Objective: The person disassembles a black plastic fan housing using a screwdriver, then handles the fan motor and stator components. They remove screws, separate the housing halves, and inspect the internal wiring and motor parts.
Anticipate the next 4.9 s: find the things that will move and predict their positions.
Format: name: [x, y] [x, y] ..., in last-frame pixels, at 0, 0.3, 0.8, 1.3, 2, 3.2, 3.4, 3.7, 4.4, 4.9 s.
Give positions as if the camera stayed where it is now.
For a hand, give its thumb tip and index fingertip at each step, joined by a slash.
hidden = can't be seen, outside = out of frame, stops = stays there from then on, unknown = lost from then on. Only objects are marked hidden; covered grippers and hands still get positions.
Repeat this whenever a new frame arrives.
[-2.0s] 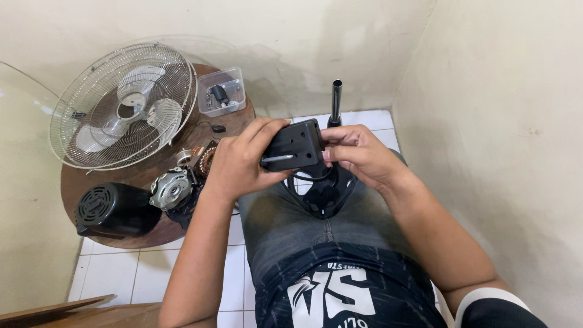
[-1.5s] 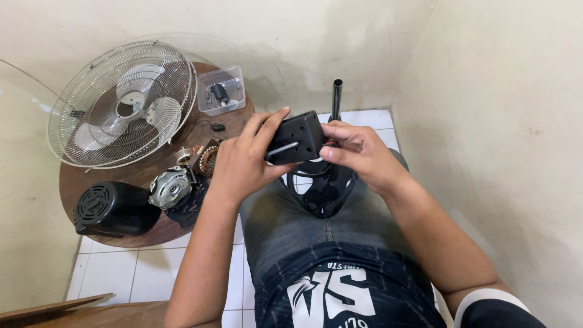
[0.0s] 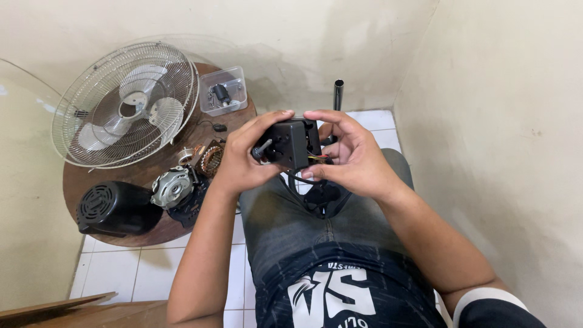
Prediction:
black plastic switch housing with wires: [294, 143] [296, 137] [297, 137] [298, 136] [301, 132] [299, 142] [297, 145] [295, 153] [288, 165] [291, 155]
black-handled screwdriver: [259, 151] [263, 143] [268, 144] [268, 143] [261, 141] [257, 150] [255, 152] [251, 153] [245, 157] [250, 155]
left hand: [288, 164]/[288, 114] [294, 164]/[297, 111] [296, 163]/[300, 113] [293, 159]/[299, 103] [290, 144]/[288, 111] [287, 157]/[285, 135] [284, 158]/[283, 137] [276, 164]/[284, 146] [265, 173]/[281, 156] [272, 164]/[282, 148]
right hand: [307, 174]/[306, 113] [305, 166]/[311, 109] [294, 168]/[305, 113] [302, 169]/[312, 112] [314, 151]/[307, 109] [315, 150]/[311, 116] [311, 157]/[321, 135] [310, 175]/[319, 144] [310, 184]/[315, 164] [315, 163]/[327, 133]

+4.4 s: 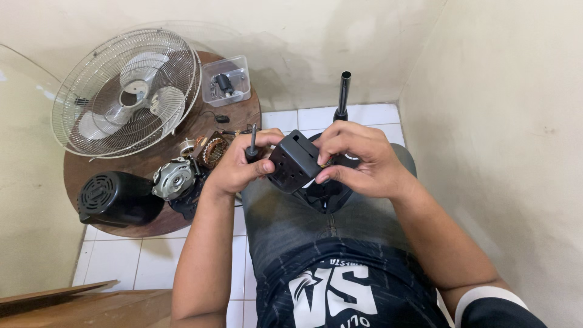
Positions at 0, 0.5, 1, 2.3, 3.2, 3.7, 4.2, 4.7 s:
black plastic switch housing with wires: [295, 161] [298, 150] [303, 126] [313, 142] [312, 145] [308, 148] [305, 157] [306, 167]
black-handled screwdriver: [251, 152] [256, 150] [266, 147] [275, 162] [272, 164] [269, 166] [265, 172] [267, 173]
left hand: [272, 169]/[288, 151] [278, 160]/[288, 143] [292, 138]/[288, 126] [303, 153]/[291, 130] [308, 163]/[292, 130] [305, 162]/[292, 137] [302, 168]/[292, 141] [299, 178]/[295, 147]
right hand: [319, 181]/[324, 160] [323, 159]/[336, 128] [317, 135]/[320, 118] [326, 147]/[320, 127] [327, 148]/[317, 130] [319, 158]/[315, 135] [313, 172]/[312, 142] [326, 182]/[354, 165]

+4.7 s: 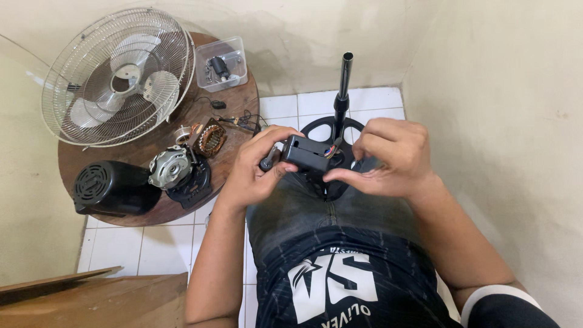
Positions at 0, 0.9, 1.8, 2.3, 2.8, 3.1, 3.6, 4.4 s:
black plastic switch housing with wires: [308, 156] [310, 166] [311, 173] [310, 176] [307, 176] [307, 174] [316, 168] [313, 153]
black-handled screwdriver: [267, 163] [270, 162] [273, 163] [273, 160] [272, 160] [270, 160] [281, 149] [280, 142]
left hand: [300, 168]/[296, 134] [300, 174]/[306, 145] [298, 178]/[312, 150] [294, 175]/[311, 152] [294, 178]/[312, 155] [295, 178]/[309, 152] [301, 155]/[313, 142] [297, 136]/[308, 133]
right hand: [329, 172]/[358, 154] [333, 183]/[337, 166] [334, 188]/[332, 173] [334, 192]/[337, 172] [331, 195]/[326, 178] [333, 193]/[329, 171] [337, 174]/[310, 137] [328, 143]/[310, 124]

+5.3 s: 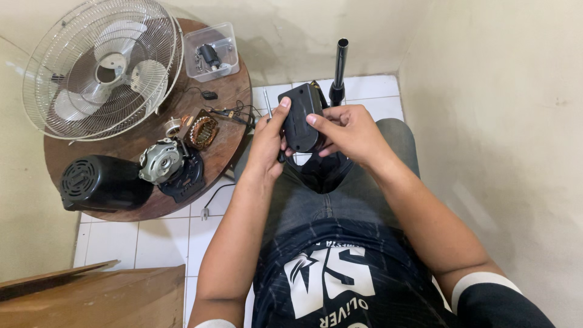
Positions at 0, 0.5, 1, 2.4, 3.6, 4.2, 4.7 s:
black plastic switch housing with wires: [302, 118] [304, 121] [311, 123] [320, 126] [318, 123] [330, 110] [338, 102]
black-handled screwdriver: [272, 121] [270, 118] [274, 122] [281, 149] [275, 144] [278, 127] [303, 125]
left hand: [285, 100]/[294, 118] [292, 102]/[295, 114] [299, 114]/[300, 107] [311, 135]/[304, 109] [309, 133]/[298, 106] [286, 126]/[277, 114] [308, 130]/[308, 110]
right hand: [312, 117]/[307, 124] [317, 119]/[307, 125] [314, 115]/[309, 105] [331, 140]/[325, 110] [329, 132]/[327, 105] [332, 107]/[336, 92] [338, 98]/[343, 89]

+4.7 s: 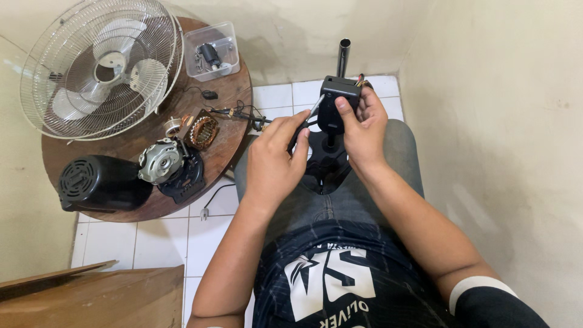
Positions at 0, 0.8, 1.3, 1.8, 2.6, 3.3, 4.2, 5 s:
black plastic switch housing with wires: [338, 102] [338, 93] [338, 90] [321, 89] [329, 85] stops
black-handled screwdriver: [302, 126] [304, 115] [311, 111] [287, 112] [297, 105] [299, 108] stops
left hand: [308, 131]/[308, 110] [305, 124]/[297, 116] [311, 122]/[304, 118] [285, 125]/[272, 122] [296, 120]/[281, 113] [298, 122]/[293, 109] [292, 123]/[285, 111] [294, 125]/[287, 109]
right hand: [338, 99]/[343, 89] [335, 96]/[347, 78] [337, 90]/[348, 72] [318, 89]/[326, 73] [327, 83]/[334, 72] [327, 86]/[337, 74] stops

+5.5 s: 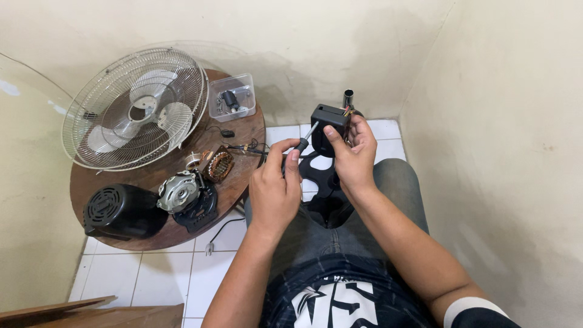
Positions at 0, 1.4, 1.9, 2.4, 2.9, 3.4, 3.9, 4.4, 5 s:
left hand: [295, 155]/[295, 146] [303, 155]/[300, 142] [306, 149]/[302, 136] [312, 150]/[308, 135] [315, 150]/[310, 147] [314, 150]/[309, 143] [316, 151]/[308, 138] [312, 150]/[306, 149] [309, 148]/[299, 156]

